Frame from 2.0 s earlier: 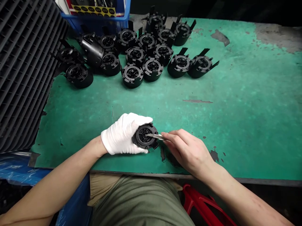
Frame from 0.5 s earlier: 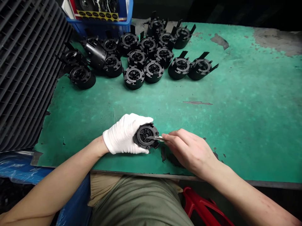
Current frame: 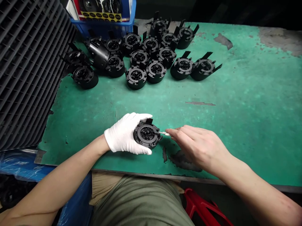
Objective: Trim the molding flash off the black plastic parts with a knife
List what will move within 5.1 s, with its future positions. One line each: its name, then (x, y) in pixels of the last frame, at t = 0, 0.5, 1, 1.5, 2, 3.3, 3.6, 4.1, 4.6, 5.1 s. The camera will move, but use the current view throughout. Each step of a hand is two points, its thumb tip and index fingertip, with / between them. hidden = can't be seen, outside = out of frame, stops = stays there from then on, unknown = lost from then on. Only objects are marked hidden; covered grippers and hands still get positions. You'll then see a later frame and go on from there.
slim metal knife: (165, 133) (162, 137) (161, 133) (162, 139) (162, 139) (163, 137) (160, 140) (162, 133) (165, 134) (167, 132)
left hand: (151, 157)/(151, 117) (151, 159)/(152, 120) (149, 161)/(154, 124) (149, 161)/(155, 125) (150, 161)/(155, 125) (149, 161)/(156, 126) (148, 159)/(156, 126) (148, 155)/(153, 118) (147, 153)/(154, 120) (154, 156)/(156, 126)
right hand: (176, 138)/(169, 134) (168, 139)/(172, 139) (167, 134)/(176, 136) (167, 140)/(179, 141) (167, 140)/(178, 140) (170, 137)/(181, 138) (165, 141)/(175, 142) (170, 139)/(165, 130) (172, 138)/(166, 132) (174, 136)/(170, 130)

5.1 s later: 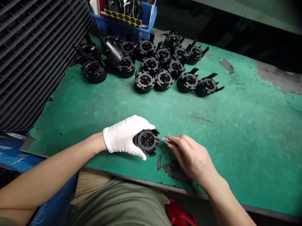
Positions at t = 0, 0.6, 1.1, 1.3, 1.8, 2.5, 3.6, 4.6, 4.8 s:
slim metal knife: (166, 141) (163, 136) (162, 136) (162, 136) (162, 135) (163, 137) (160, 138) stops
left hand: (151, 162)/(156, 133) (152, 164)/(155, 136) (151, 163)/(156, 135) (151, 163)/(157, 134) (153, 163)/(151, 137) (152, 163)/(154, 136) (150, 161)/(156, 133) stops
right hand: (172, 146)/(169, 139) (170, 139)/(166, 133) (171, 142)/(166, 135) (172, 140)/(166, 134) (175, 136)/(166, 132) (169, 143)/(167, 136) (177, 146)/(165, 135) stops

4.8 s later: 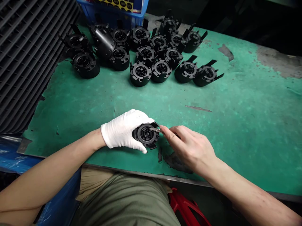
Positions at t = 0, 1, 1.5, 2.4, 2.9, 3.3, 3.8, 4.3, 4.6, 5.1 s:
black round plastic part: (146, 134) (146, 134) (147, 134) (146, 134) (146, 135) (146, 135) (146, 135) (146, 135) (147, 132) (149, 127)
slim metal knife: (158, 131) (157, 130) (158, 132) (160, 131) (159, 133) (159, 129) (158, 129) (159, 128) (169, 123) (164, 137)
left hand: (152, 154)/(155, 127) (151, 154)/(155, 125) (152, 154)/(155, 126) (152, 154)/(150, 127) (153, 155)/(153, 128) (151, 155)/(153, 129) (151, 156)/(152, 130) (151, 155)/(152, 128) (151, 150)/(144, 124) (150, 145)/(150, 117)
right hand: (177, 136)/(164, 127) (177, 132)/(163, 125) (174, 135)/(164, 128) (172, 135)/(165, 127) (179, 141)/(165, 131) (171, 133)/(164, 126) (178, 130)/(163, 124) (177, 126)/(163, 123) (178, 129)/(172, 119) (171, 140)/(166, 131)

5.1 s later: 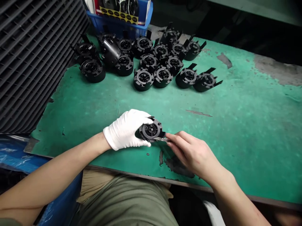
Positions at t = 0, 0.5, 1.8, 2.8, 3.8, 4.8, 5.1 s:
black round plastic part: (151, 130) (150, 136) stops
slim metal knife: (165, 140) (163, 139) (161, 136) (160, 133) (159, 134) (161, 140) (160, 139)
left hand: (151, 148)/(151, 121) (151, 156)/(155, 125) (152, 153)/(154, 126) (153, 154)/(153, 126) (154, 155)/(153, 127) (152, 152)/(154, 126) (152, 153)/(154, 126)
right hand: (171, 144)/(167, 134) (169, 145)/(165, 138) (172, 140)/(164, 133) (173, 130)/(162, 129) (174, 130)/(162, 127) (179, 150)/(167, 138) (178, 151)/(167, 139)

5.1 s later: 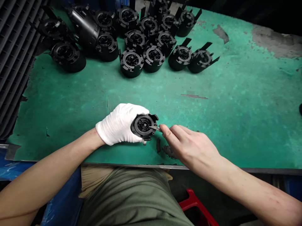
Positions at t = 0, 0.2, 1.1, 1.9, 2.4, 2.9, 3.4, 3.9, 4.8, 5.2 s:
left hand: (149, 143)/(149, 115) (149, 143)/(148, 115) (150, 152)/(151, 111) (150, 152)/(151, 113) (150, 152)/(151, 113) (150, 153)/(151, 114) (150, 151)/(153, 115) stops
right hand: (175, 138)/(163, 127) (174, 140)/(163, 128) (166, 137)/(161, 127) (175, 134)/(164, 126) (177, 134)/(164, 126) (178, 132)/(164, 124) (176, 125)/(163, 122) (174, 127)/(163, 122) (175, 124)/(160, 120) (175, 123)/(159, 119)

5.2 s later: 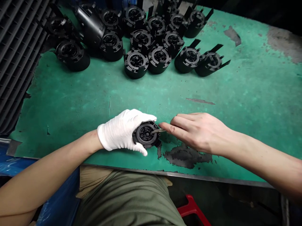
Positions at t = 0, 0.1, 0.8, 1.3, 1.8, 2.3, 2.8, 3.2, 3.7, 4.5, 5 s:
black round plastic part: (146, 134) (146, 135) (146, 134) (147, 134) (147, 134) (147, 130) (138, 126) (137, 129) stops
slim metal knife: (159, 131) (158, 131) (157, 129) (158, 126) (168, 122) (169, 129) (171, 127) (160, 128) (156, 126) (151, 121) (151, 122)
left hand: (149, 155)/(155, 120) (150, 155)/(155, 120) (150, 156)/(154, 120) (151, 154)/(155, 121) (149, 155)/(157, 119) (144, 137)/(145, 115) (144, 149)/(145, 108) (135, 155)/(148, 111) (138, 152)/(148, 113) stops
right hand: (178, 128)/(161, 123) (178, 129)/(162, 124) (173, 125)/(161, 123) (170, 122)/(161, 128) (176, 126)/(168, 119) (168, 134)/(164, 125) (169, 132)/(168, 122) (165, 133)/(160, 125) (161, 131)/(158, 126) (160, 122)/(157, 119) (162, 121)/(159, 120)

